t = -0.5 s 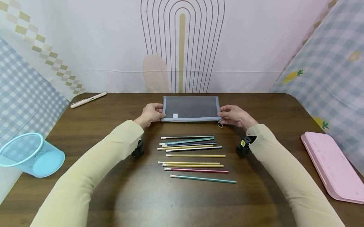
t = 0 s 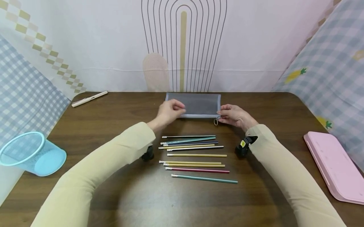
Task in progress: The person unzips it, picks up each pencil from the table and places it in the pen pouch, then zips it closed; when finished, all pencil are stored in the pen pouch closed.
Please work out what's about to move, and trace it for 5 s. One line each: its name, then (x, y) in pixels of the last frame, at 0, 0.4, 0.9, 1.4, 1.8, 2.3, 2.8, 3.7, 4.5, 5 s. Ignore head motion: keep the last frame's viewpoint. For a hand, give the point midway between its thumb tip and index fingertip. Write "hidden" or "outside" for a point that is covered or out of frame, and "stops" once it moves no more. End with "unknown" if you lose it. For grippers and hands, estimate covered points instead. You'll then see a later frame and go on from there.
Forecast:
gray mesh zipper pouch: (193, 105) (190, 105) (188, 105) (191, 105) (197, 104) (203, 105) (204, 104) (204, 104) (201, 107) (198, 104)
left hand: (186, 110) (209, 123) (208, 121) (196, 118) (184, 115) (172, 113) (170, 113) (171, 118) (175, 106) (177, 106)
right hand: (219, 112) (217, 111) (215, 112) (219, 111) (225, 110) (232, 110) (233, 109) (233, 108) (232, 107) (215, 113)

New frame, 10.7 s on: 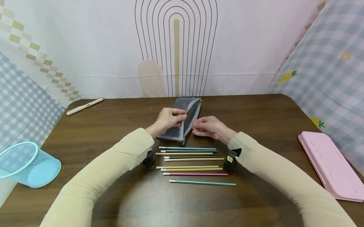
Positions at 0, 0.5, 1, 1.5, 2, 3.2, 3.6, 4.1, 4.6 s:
teal pencil: (188, 148) (188, 150) (195, 151) (208, 149) (213, 126) hidden hidden hidden hidden
dark blue pencil: (189, 151) (189, 151) (189, 151) (189, 151) (189, 151) (189, 151) (190, 154) (193, 155) (203, 149)
right hand: (195, 125) (195, 147) (202, 150) (216, 149) (214, 129) (193, 135) (195, 152) (199, 154) (209, 150)

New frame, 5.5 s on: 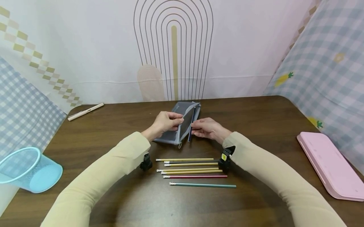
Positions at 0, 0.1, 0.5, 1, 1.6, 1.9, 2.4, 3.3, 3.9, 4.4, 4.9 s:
yellow pencil: (185, 160) (185, 160) (185, 160) (185, 160) (186, 159) (187, 160) (197, 135) (187, 124) hidden hidden hidden
right hand: (193, 124) (191, 124) (187, 124) (193, 154) (194, 159) (195, 160) (203, 142) (188, 124) (190, 138) (196, 163) (197, 164)

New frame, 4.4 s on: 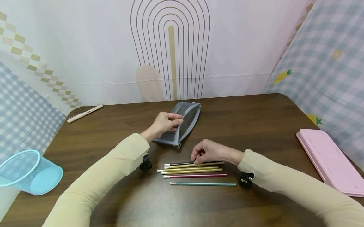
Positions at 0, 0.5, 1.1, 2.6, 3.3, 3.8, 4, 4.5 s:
black pencil: (193, 163) (194, 163) (204, 130) hidden hidden hidden hidden hidden
yellow pencil: (195, 165) (195, 165) (195, 165) (195, 165) (194, 165) (194, 165) (194, 164) (201, 136)
right hand: (196, 162) (196, 163) (204, 131) (189, 129) (194, 164) (194, 165) (195, 163) (202, 133)

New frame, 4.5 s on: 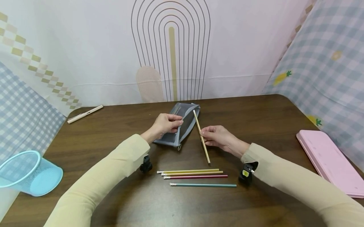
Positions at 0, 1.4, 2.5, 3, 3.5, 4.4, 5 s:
yellow pencil: (188, 171) (188, 171) (188, 172) (190, 159) (199, 138) (185, 126) hidden
right hand: (202, 133) (191, 139) (195, 171) (197, 162) (200, 140) (186, 125) (191, 143)

